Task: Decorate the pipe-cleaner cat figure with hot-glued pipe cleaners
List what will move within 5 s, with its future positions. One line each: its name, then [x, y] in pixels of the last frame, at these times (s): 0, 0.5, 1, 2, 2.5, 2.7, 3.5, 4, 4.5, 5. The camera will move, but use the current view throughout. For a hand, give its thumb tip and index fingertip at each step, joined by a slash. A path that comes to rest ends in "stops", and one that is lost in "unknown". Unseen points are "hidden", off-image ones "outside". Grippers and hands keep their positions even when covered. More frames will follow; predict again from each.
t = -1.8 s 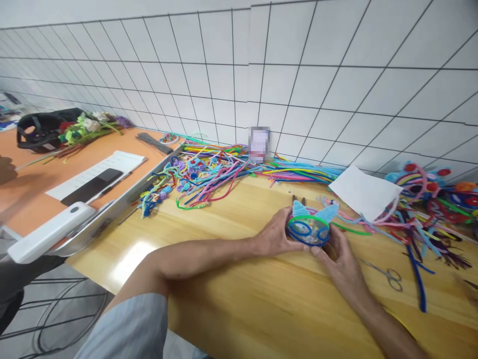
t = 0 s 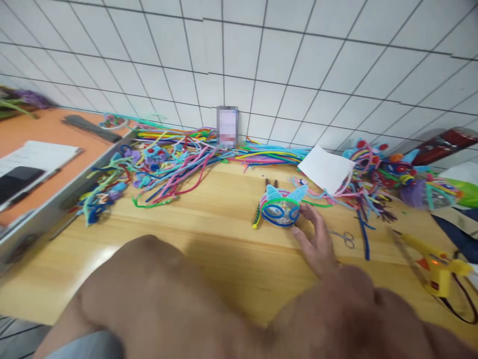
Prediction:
long dark blue pipe cleaner: hidden hidden hidden hidden hidden hidden [282, 159] [305, 157] [326, 163] [345, 168]
right hand: [292, 226]/[304, 204] [298, 226]/[305, 206] [326, 209]/[322, 199] [295, 167]/[290, 165] [297, 163]/[291, 163] [291, 164]/[288, 164] [299, 159]/[294, 161] [339, 154]/[334, 156] [396, 185]/[392, 190] [431, 221]/[411, 226]

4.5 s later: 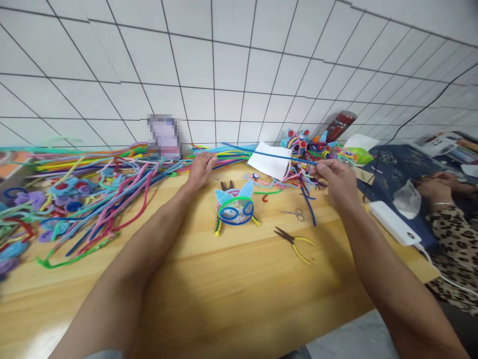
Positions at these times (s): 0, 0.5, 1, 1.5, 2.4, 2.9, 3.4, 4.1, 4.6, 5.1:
long dark blue pipe cleaner: [269, 155] [284, 157] [277, 251] [237, 170] [229, 174] [231, 173] [227, 174] [222, 175] stops
pink pipe cleaner: hidden hidden hidden hidden hidden hidden [304, 152] [295, 147] [325, 123] [283, 191]
left hand: [215, 158]/[219, 161] [186, 138]/[194, 155] [247, 276]/[256, 251] [211, 179]/[200, 183] [198, 175]/[194, 176] [204, 181]/[200, 191] unknown
right hand: [315, 162]/[315, 166] [339, 183]/[331, 190] [317, 226]/[309, 233] [317, 196]/[316, 204] [302, 203]/[300, 209] [299, 204]/[297, 211] [296, 205]/[296, 212] [298, 142]/[299, 144] [326, 129]/[326, 132] [304, 195]/[301, 197]

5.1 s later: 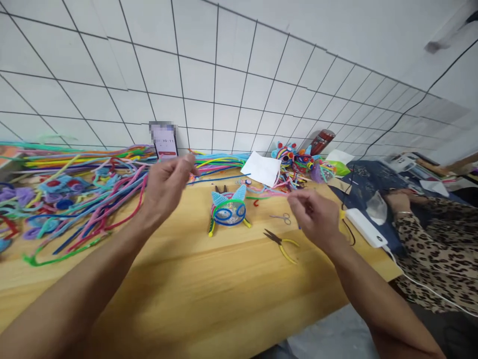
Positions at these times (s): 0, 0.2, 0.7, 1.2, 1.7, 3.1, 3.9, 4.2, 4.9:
pink pipe cleaner: [272, 193] [260, 239] [241, 263] [244, 264] [240, 260] [222, 206] [223, 205] [225, 204] [235, 203]
right hand: [290, 198]/[287, 199] [275, 235]/[268, 238] [257, 256]/[261, 263] [259, 252]/[258, 238] [248, 252]/[250, 262] [238, 201]/[234, 205] [241, 199]/[233, 201] [246, 203]/[234, 205] [252, 203]/[247, 205]

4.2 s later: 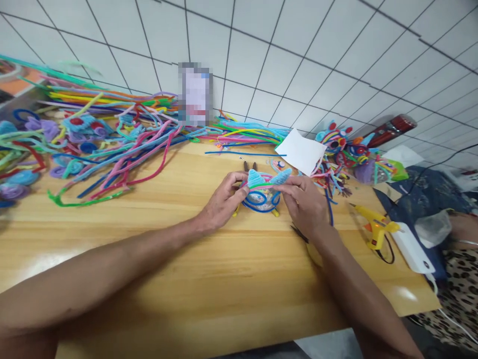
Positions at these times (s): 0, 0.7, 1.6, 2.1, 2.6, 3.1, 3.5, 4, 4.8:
right hand: [284, 190]/[270, 189] [289, 191]/[284, 192] [284, 194]/[277, 193] [282, 195]/[277, 193] [281, 191]/[277, 191] [284, 192]/[281, 193] [283, 192]/[281, 195] [282, 190]/[283, 191] [288, 192]/[287, 193]

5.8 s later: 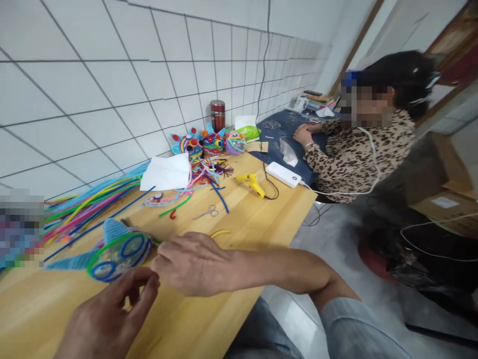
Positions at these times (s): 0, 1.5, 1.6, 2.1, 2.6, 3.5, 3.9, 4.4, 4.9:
pink pipe cleaner: hidden [165, 264] [169, 265] [176, 280] [179, 292] [176, 288] [180, 306] [165, 317] [163, 342]
pink pipe cleaner offcut: hidden hidden hidden hidden hidden [218, 238] [199, 243] [193, 243] [195, 238]
yellow-handled pliers: [211, 235] [212, 249] [212, 250] [199, 259] [200, 263] [229, 229] [232, 225] stops
left hand: [152, 282]/[152, 284] [168, 267]/[174, 275] [171, 266]/[178, 273] [177, 275]/[185, 281] [180, 277]/[187, 283] [175, 267]/[180, 272] [180, 280]/[187, 288] [178, 281]/[181, 289] [183, 294]/[187, 303]
right hand: [156, 270]/[165, 270] [208, 260]/[205, 250] [207, 259]/[203, 249] [196, 270]/[189, 259] [197, 272]/[199, 267] [223, 238]/[220, 229] [172, 258]/[187, 264] [163, 260]/[184, 266] [173, 249]/[192, 254]

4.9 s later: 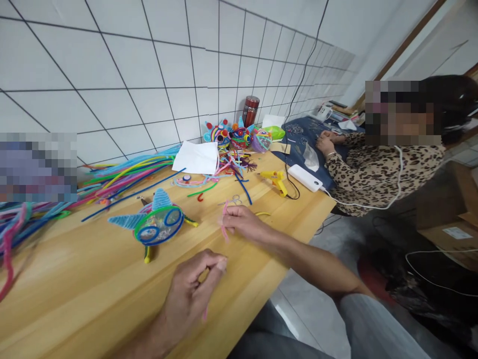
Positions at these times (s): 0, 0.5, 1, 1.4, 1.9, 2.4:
pink pipe cleaner: [208, 302] [217, 267] [216, 264] [219, 248] [218, 241] [222, 248]
pink pipe cleaner offcut: [224, 220] [210, 211] stops
left hand: [225, 265]/[225, 275] [215, 241]/[214, 249] [213, 242]/[211, 250] [224, 254]/[221, 267] [219, 252]/[216, 262] [220, 254]/[223, 263]
right hand: [214, 225]/[229, 233] [229, 197]/[238, 205] [211, 258]/[206, 235] [217, 234]/[221, 233] [222, 227]/[227, 233] [225, 240]/[231, 245]

